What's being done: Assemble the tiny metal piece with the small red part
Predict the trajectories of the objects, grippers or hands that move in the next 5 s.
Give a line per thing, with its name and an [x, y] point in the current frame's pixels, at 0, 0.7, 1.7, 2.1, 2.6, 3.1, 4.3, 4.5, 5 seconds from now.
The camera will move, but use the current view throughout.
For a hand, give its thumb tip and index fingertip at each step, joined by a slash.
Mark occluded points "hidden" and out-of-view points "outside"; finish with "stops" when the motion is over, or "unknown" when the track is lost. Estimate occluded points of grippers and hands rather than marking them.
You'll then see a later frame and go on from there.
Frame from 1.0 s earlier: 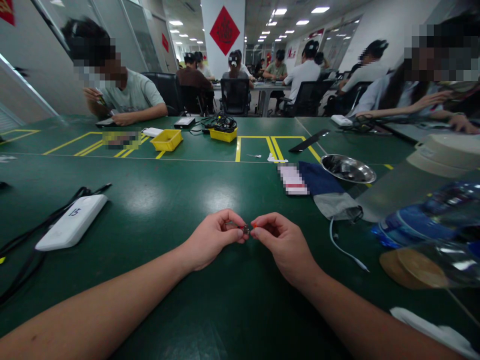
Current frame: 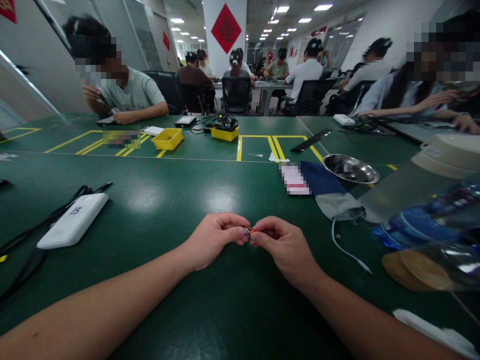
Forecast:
small red part: [251, 231] [250, 235] [250, 234] [248, 246] [251, 242] hidden hidden hidden hidden
left hand: [248, 231]/[251, 227] [245, 231]/[252, 225] [247, 233]/[248, 219] [249, 237]/[250, 226] [245, 224]/[258, 227] [256, 241]/[265, 230] [192, 200]/[191, 199] [147, 187]/[146, 191] [124, 171]/[147, 177]
right hand: [251, 235]/[254, 233] [248, 239]/[253, 239] [250, 239]/[256, 236] [247, 250]/[239, 234] [255, 243]/[247, 230] [252, 245]/[243, 231] [252, 237]/[245, 244] [248, 243]/[244, 251] [248, 242]/[244, 253]

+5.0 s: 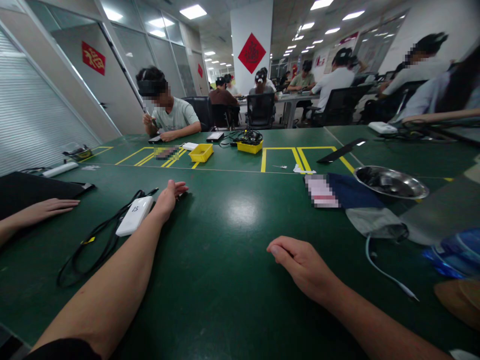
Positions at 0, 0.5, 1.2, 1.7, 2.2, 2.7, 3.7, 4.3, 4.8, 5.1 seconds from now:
small red part: hidden [265, 223] [268, 239] [270, 243] [270, 246] [270, 247] [271, 245] [272, 242] [279, 234] [277, 236]
white power bank: [135, 216] [135, 216] [135, 216] [135, 216] [135, 216] [142, 215] [159, 213] stops
left hand: [173, 180]/[186, 185] [258, 222]/[265, 209] [258, 236]/[273, 231] [247, 223]/[250, 221] [226, 206]/[225, 200] unknown
right hand: [273, 246]/[269, 256] [286, 242]/[282, 224] [278, 250]/[267, 236] [276, 248]/[269, 246] [276, 248]/[271, 248] [276, 248]/[272, 249] [278, 247]/[272, 247] [276, 246]/[273, 247] [281, 237]/[278, 233] [282, 233]/[280, 233]

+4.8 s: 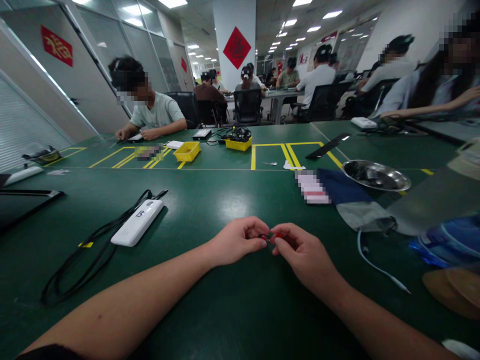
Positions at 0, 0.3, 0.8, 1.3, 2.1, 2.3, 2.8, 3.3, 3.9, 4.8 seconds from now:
tiny metal piece: [267, 238] [260, 236] [262, 235] [263, 235] [264, 233] stops
left hand: [268, 246]/[270, 237] [264, 244]/[269, 237] [263, 241]/[266, 231] [263, 242]/[271, 229] [262, 233]/[270, 226] [261, 235]/[271, 226] [267, 243]/[270, 227] [265, 235]/[269, 223] [264, 229]/[269, 223] [260, 222]/[269, 223]
right hand: [276, 239]/[272, 236] [276, 236]/[274, 235] [276, 235]/[274, 232] [276, 240]/[271, 235] [279, 231]/[272, 228] [278, 233]/[270, 228] [275, 236]/[273, 231] [282, 229]/[273, 228] [277, 232]/[274, 231] [281, 227]/[278, 229]

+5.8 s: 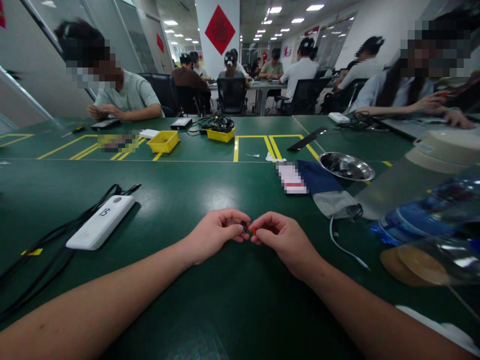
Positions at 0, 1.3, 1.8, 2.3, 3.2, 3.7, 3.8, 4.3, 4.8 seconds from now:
tiny metal piece: [245, 228] [243, 225] [245, 224] [242, 228] [247, 227] [245, 217] [245, 217] [242, 226] [242, 222]
small red part: [254, 231] [254, 229] [255, 229] [252, 231] [253, 228] [260, 219] [259, 219] [253, 225] [260, 225]
left hand: [246, 230]/[251, 222] [244, 226]/[249, 218] [245, 225]/[251, 219] [243, 222]/[249, 220] [247, 233]/[251, 225] [232, 210]/[246, 214] [235, 212]/[247, 215] [246, 233]/[248, 227] [244, 226]/[251, 219]
right hand: [255, 232]/[254, 228] [254, 228]/[253, 226] [256, 228]/[253, 225] [254, 231]/[254, 228] [256, 229]/[251, 224] [266, 211]/[258, 218] [264, 213]/[258, 219] [256, 226]/[256, 221] [263, 218]/[259, 219]

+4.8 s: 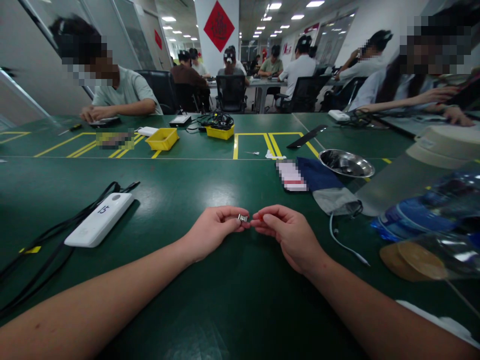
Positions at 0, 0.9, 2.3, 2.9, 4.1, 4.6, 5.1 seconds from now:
small red part: [259, 221] [257, 224] [256, 221] [257, 224] [253, 222] [255, 222] [246, 225]
right hand: [263, 214]/[259, 215] [257, 221]/[254, 219] [257, 224]/[257, 217] [257, 228]/[254, 217] [259, 225]/[253, 220] [262, 224]/[253, 220] [260, 229]/[246, 228]

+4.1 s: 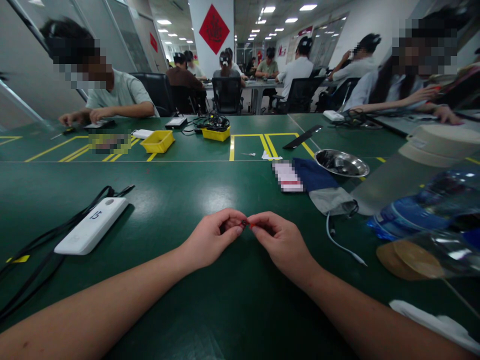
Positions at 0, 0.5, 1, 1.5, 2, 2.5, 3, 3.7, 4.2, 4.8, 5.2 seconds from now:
left hand: [242, 228]/[248, 221] [235, 229]/[244, 224] [238, 228]/[242, 214] [239, 230]/[244, 223] [238, 227]/[245, 219] [237, 230]/[246, 220] [237, 232]/[243, 226] stops
right hand: [256, 227]/[249, 223] [258, 226]/[250, 222] [257, 231]/[242, 231] [256, 228]/[247, 225] [256, 226]/[247, 223] [257, 226]/[249, 222] [254, 228]/[248, 223] [254, 228]/[249, 224] [252, 228]/[251, 224] [250, 231]/[249, 229] [249, 233]/[247, 232]

